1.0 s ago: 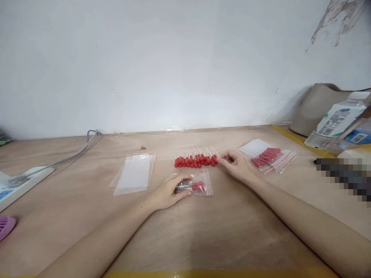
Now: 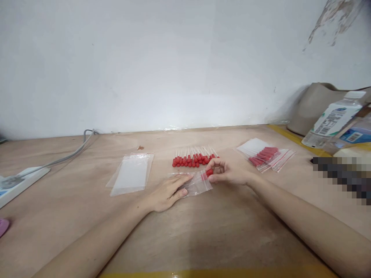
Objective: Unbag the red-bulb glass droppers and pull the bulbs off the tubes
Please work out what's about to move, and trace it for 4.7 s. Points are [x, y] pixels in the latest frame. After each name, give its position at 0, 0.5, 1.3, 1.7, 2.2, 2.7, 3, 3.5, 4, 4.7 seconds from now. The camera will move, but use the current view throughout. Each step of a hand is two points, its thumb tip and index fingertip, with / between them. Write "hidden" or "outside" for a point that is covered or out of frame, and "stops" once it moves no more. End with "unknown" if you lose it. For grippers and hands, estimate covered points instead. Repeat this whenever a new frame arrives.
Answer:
clear zip bag: [192, 184] [196, 186] [196, 186] [195, 186] [183, 193] [180, 178] [140, 163] [137, 165] [131, 174] [131, 174]
clear zip bag: [262, 153] [262, 153] [262, 153] [262, 153] [262, 153] [260, 152] [260, 151] [239, 134] [188, 180] [194, 186]
red-bulb glass droppers: [206, 175] [226, 138] [215, 155] [214, 157] [214, 158] hidden hidden hidden hidden hidden
left hand: [187, 192]/[194, 176] [188, 199]/[196, 184] unknown
right hand: [209, 180]/[208, 172] [232, 141]/[228, 137] [214, 161]/[213, 146] [212, 163]/[213, 156] [199, 195]/[197, 192] [251, 153]/[252, 148] [255, 155]/[252, 152] [240, 142]/[235, 138] [189, 197]/[187, 198] [206, 172]/[208, 181]

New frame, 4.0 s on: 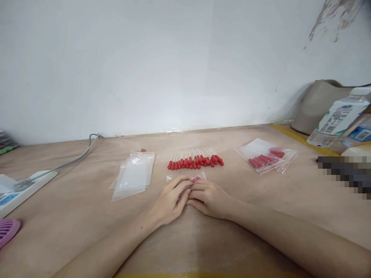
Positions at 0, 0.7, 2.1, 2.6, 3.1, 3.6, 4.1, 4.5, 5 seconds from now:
clear zip bag: [187, 182] [194, 188] [187, 189] [188, 189] [186, 190] [185, 187] [184, 188] stops
left hand: [187, 191]/[194, 184] [190, 194]/[195, 179] [197, 185]/[202, 187] [197, 187]/[205, 185] [197, 187]/[198, 188] [193, 183]/[194, 183] [189, 181]/[195, 172] [187, 196]/[186, 171] [187, 199]/[187, 175]
right hand: [190, 199]/[189, 200] [207, 173]/[210, 183] [206, 187]/[204, 191] [206, 190]/[205, 193] [204, 192]/[204, 193] [205, 188]/[204, 190] [200, 185]/[197, 184] [197, 194]/[196, 184] [193, 191]/[193, 182]

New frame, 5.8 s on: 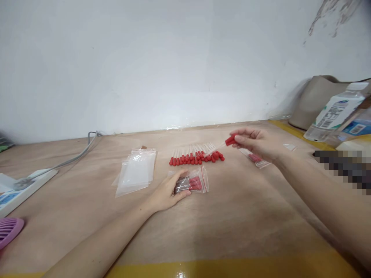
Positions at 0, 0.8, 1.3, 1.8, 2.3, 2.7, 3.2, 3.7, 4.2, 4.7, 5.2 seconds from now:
bunch of red-bulb glass droppers: [228, 142] [194, 154] [195, 149] [186, 151] [185, 156] [188, 157] hidden hidden hidden hidden hidden
bunch of red-bulb glass droppers: [192, 184] [192, 184] [192, 184] [192, 184] [192, 184] [192, 184] [194, 186] [204, 180] [233, 139] [207, 147] [205, 145]
right hand: [233, 138]/[229, 136] [191, 157]/[189, 156] [195, 149]/[194, 148] [184, 154]/[184, 152] [180, 160]/[185, 155] [204, 183]/[202, 182] [200, 195]/[199, 185] [208, 184]/[205, 176] [235, 139]/[233, 134] [211, 153]/[204, 150] [206, 147]/[202, 144]

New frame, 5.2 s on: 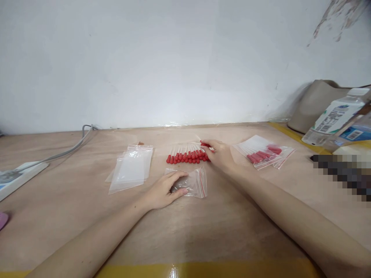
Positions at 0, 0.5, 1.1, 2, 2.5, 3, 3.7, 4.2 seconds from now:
clear zip bag: [188, 183] [187, 184] [187, 184] [186, 190] [145, 153] [134, 164] [130, 167] [130, 167]
clear zip bag: [259, 152] [259, 152] [259, 152] [262, 153] [263, 152] [195, 168] [189, 186] [186, 189]
bunch of red-bulb glass droppers: [204, 144] [189, 151] [187, 155] [188, 156] hidden hidden hidden hidden
left hand: [187, 190]/[189, 175] [187, 190]/[190, 176] [187, 190]/[189, 175] [180, 179]/[177, 174] [135, 157]/[137, 154] [131, 161]/[132, 157] [195, 197]/[199, 178] [193, 189]/[199, 178]
right hand: [204, 146]/[200, 143] [186, 150]/[186, 150] [179, 155]/[185, 155] [237, 153]/[242, 150] [253, 146]/[254, 147] [203, 177]/[204, 180] [208, 179]/[208, 182] [205, 186]/[204, 184]

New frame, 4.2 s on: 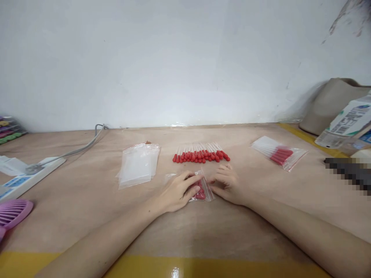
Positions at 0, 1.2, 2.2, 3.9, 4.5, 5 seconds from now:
bunch of red-bulb glass droppers: hidden hidden [197, 183] [186, 146] [191, 152] [192, 154]
left hand: [198, 188]/[205, 177] [197, 190]/[197, 192] [193, 191]/[195, 174] [166, 153]/[167, 148] [164, 149]/[174, 149] [172, 154]/[173, 148]
right hand: [210, 185]/[210, 183] [208, 187]/[206, 193] [203, 187]/[205, 180] [185, 147]/[182, 143] [186, 153]/[186, 150] [216, 179]/[217, 180]

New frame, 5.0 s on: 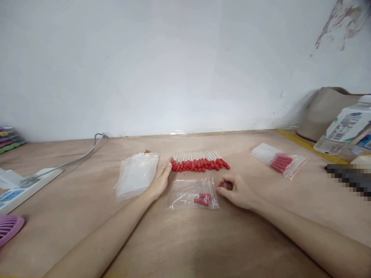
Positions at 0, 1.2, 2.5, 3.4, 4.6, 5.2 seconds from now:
clear zip bag: [194, 194] [189, 195] [182, 205] [179, 209] [136, 173] [141, 185]
zip bag of red-bulb droppers: [278, 160] [278, 160] [278, 160] [278, 160] [272, 165] [204, 205]
bunch of red-bulb glass droppers: [199, 199] [200, 199] [231, 151] [212, 160] [212, 162] hidden
left hand: [171, 164]/[173, 157] [194, 208]/[202, 186] [193, 206]/[197, 198] [190, 193]/[192, 183] [133, 160]/[124, 157] [152, 166]/[150, 164]
right hand: [218, 189]/[218, 190] [205, 204]/[204, 201] [237, 152]/[233, 149] [210, 160]/[213, 159] [257, 153]/[268, 157] [207, 182]/[213, 170]

